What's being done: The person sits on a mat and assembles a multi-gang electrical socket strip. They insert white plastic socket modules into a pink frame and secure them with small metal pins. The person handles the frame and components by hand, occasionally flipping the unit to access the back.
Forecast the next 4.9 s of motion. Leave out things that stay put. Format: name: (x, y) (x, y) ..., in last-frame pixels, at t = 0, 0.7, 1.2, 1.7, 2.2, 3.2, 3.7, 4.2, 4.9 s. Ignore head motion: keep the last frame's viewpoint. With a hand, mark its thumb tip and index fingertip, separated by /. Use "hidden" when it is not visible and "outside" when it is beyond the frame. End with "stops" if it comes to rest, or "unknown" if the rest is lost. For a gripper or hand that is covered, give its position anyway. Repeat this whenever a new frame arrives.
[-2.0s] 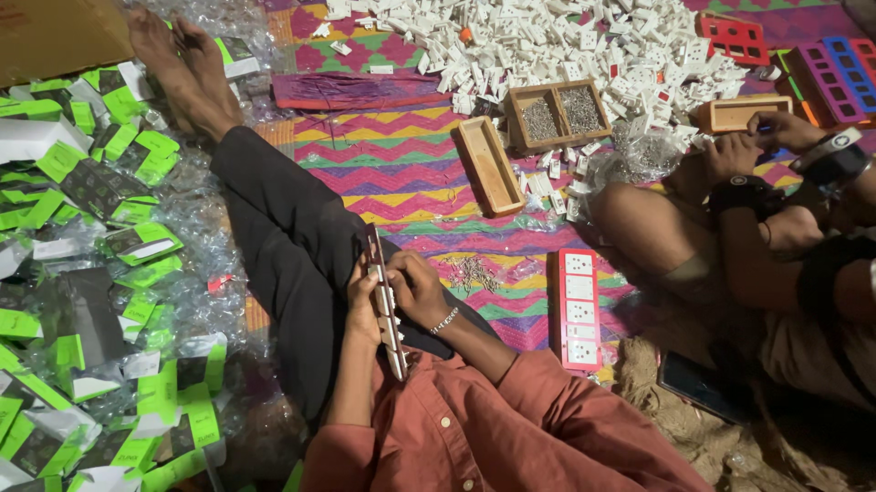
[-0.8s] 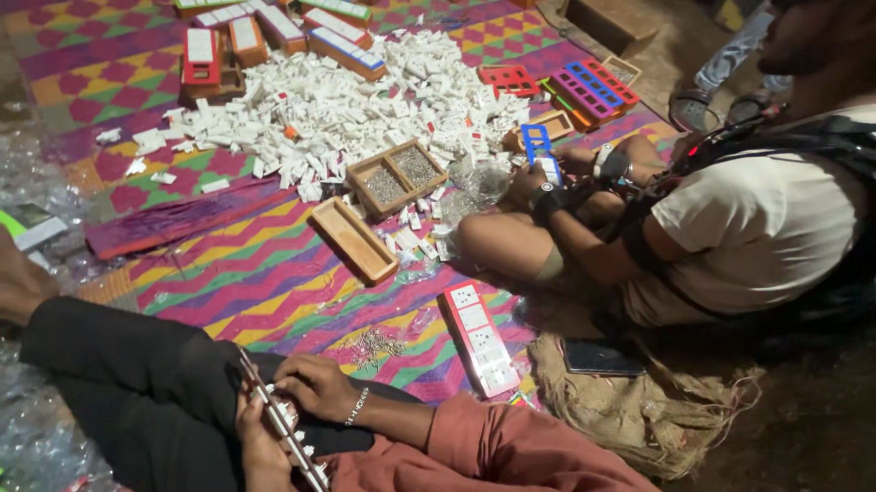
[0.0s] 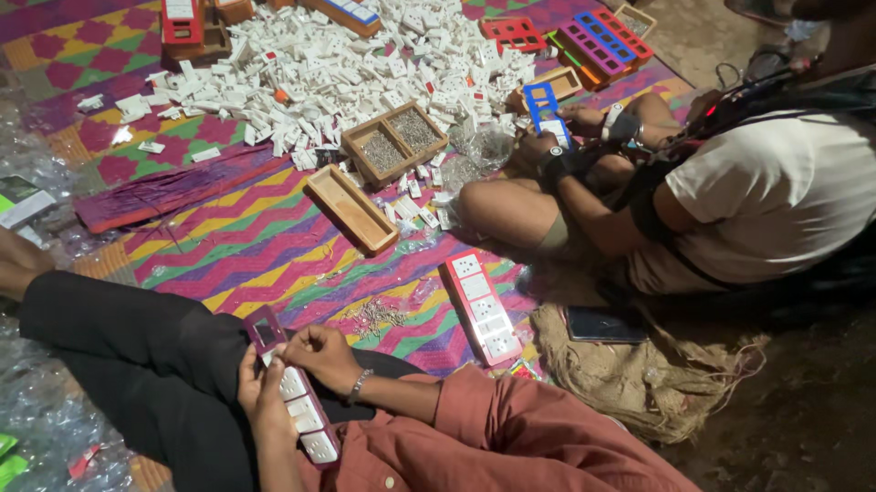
pink socket faceplate with white modules: (293, 388) (308, 390) (246, 392) (221, 389) (241, 381) (247, 368) (239, 368) (250, 359) (249, 352)
left hand: (278, 361)/(259, 344) (297, 361)/(277, 342) (236, 371)/(175, 368) (212, 370)/(154, 364) (233, 356)/(180, 350) (246, 347)/(190, 340) (234, 346)/(187, 340) (244, 335)/(201, 330) (242, 329)/(202, 321)
right hand: (284, 348)/(292, 354) (305, 349)/(309, 353) (268, 332)/(277, 351) (241, 341)/(248, 359) (252, 349)/(263, 346) (259, 342)/(257, 324) (306, 286)/(312, 280) (363, 296)/(368, 289) (363, 307)/(359, 303)

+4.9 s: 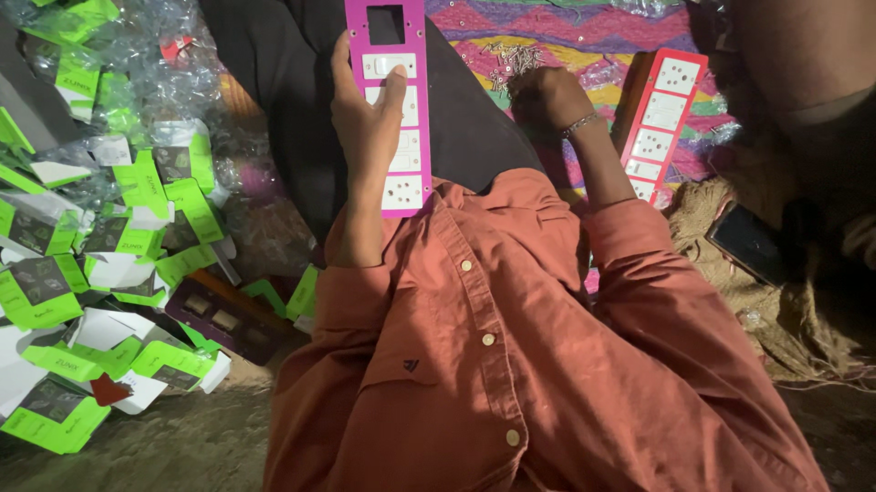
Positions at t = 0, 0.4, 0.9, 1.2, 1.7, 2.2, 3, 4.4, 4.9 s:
pink socket faceplate with white modules: (393, 105) (396, 100) (395, 98) (398, 98) (394, 108) (384, 108) (375, 109) (371, 117) (382, 110)
small metal screw: hidden hidden hidden hidden hidden (464, 79) (398, 79) hidden hidden
left hand: (397, 71)/(355, 30) (399, 65)/(359, 26) (401, 62)/(356, 22) (403, 63)/(358, 22) (402, 75)/(351, 36) (393, 80)/(331, 32) (390, 84)/(326, 33) (343, 75)/(347, 32) (357, 87)/(358, 20)
right hand: (518, 103)/(516, 94) (519, 106)/(515, 99) (520, 78)/(524, 75) (504, 83)/(505, 80) (502, 88)/(510, 86) (472, 69)/(476, 68) (408, 98)/(402, 84) (537, 47)/(562, 36) (436, 68)/(441, 66)

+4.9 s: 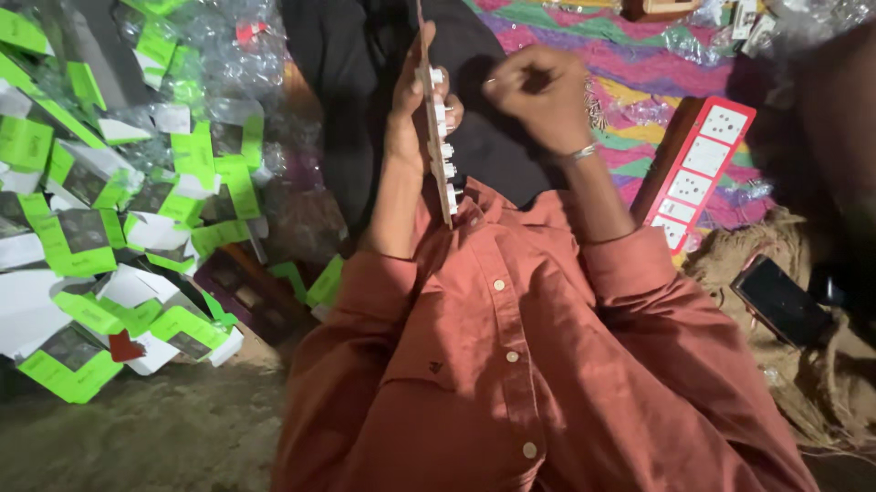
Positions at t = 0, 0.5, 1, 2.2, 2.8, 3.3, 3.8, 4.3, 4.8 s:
pink socket faceplate with white modules: (434, 116) (410, 99) (496, 85) (471, 95) (467, 102) (487, 110) (490, 107) (476, 87) (458, 89)
left hand: (416, 91)/(425, 28) (408, 57)/(414, 23) (471, 38)/(487, 29) (485, 45)/(497, 36) (488, 48)/(501, 37) (512, 53)/(522, 42) (507, 48)/(516, 37) (475, 41)/(487, 22) (435, 65)/(447, 40)
right hand: (493, 83)/(499, 83) (424, 63)/(423, 54) (515, 21)/(520, 6) (470, 48)/(470, 40) (460, 54)/(463, 43) (481, 58)/(490, 41) unknown

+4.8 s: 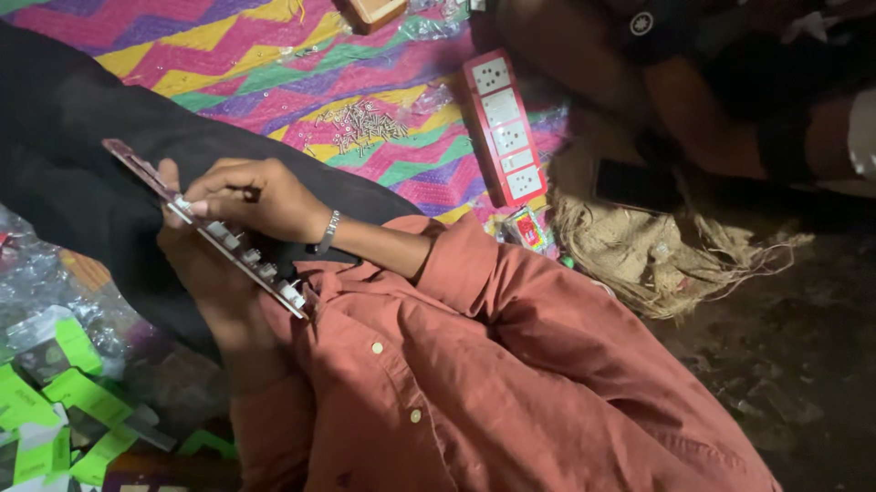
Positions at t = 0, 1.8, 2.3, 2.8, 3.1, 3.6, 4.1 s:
pink socket faceplate with white modules: (209, 230) hidden hidden (268, 238) (269, 234) (270, 232) (263, 228)

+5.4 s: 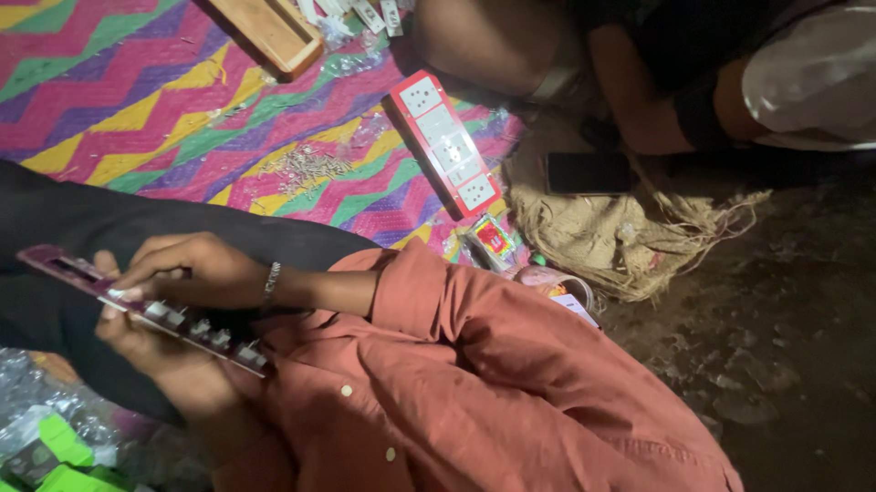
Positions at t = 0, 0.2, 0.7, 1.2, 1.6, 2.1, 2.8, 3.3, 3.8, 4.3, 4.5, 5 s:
pink socket faceplate with white modules: (148, 312) (154, 315) (193, 324) (192, 316) (161, 327) (157, 328) (158, 324) (171, 327) (158, 331) (156, 322) (158, 313) outside
left hand: (110, 316)/(114, 270) (109, 311)/(114, 264) (140, 302)/(134, 263) (146, 300)/(136, 265) (105, 322)/(94, 267) (108, 322)/(101, 268) (111, 318)/(98, 266) (122, 325)/(107, 271) (117, 319)/(102, 271) (97, 313)/(87, 275) (109, 299)/(85, 271) outside
right hand: (148, 299)/(122, 290) (144, 300)/(128, 290) (160, 308)/(157, 300) (156, 300)/(157, 292) (121, 300)/(127, 290) (123, 310)/(121, 304) (132, 305)/(137, 294) (135, 299)/(149, 292) (130, 309)/(125, 307) (230, 173)/(234, 171) (288, 156)/(291, 149) (253, 166)/(234, 115)

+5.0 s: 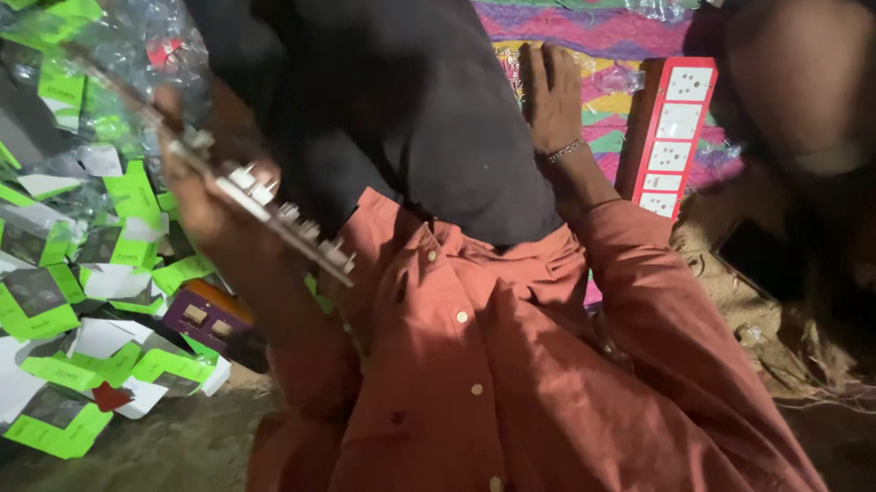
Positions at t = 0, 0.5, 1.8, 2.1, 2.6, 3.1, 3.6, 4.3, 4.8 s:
pink socket faceplate with white modules: (226, 178) (187, 161) outside outside outside outside outside outside outside
left hand: (173, 151)/(173, 94) (81, 113)/(90, 78) outside outside outside outside outside outside outside
right hand: (505, 99)/(529, 47) (549, 38)/outside outside outside outside outside outside outside outside

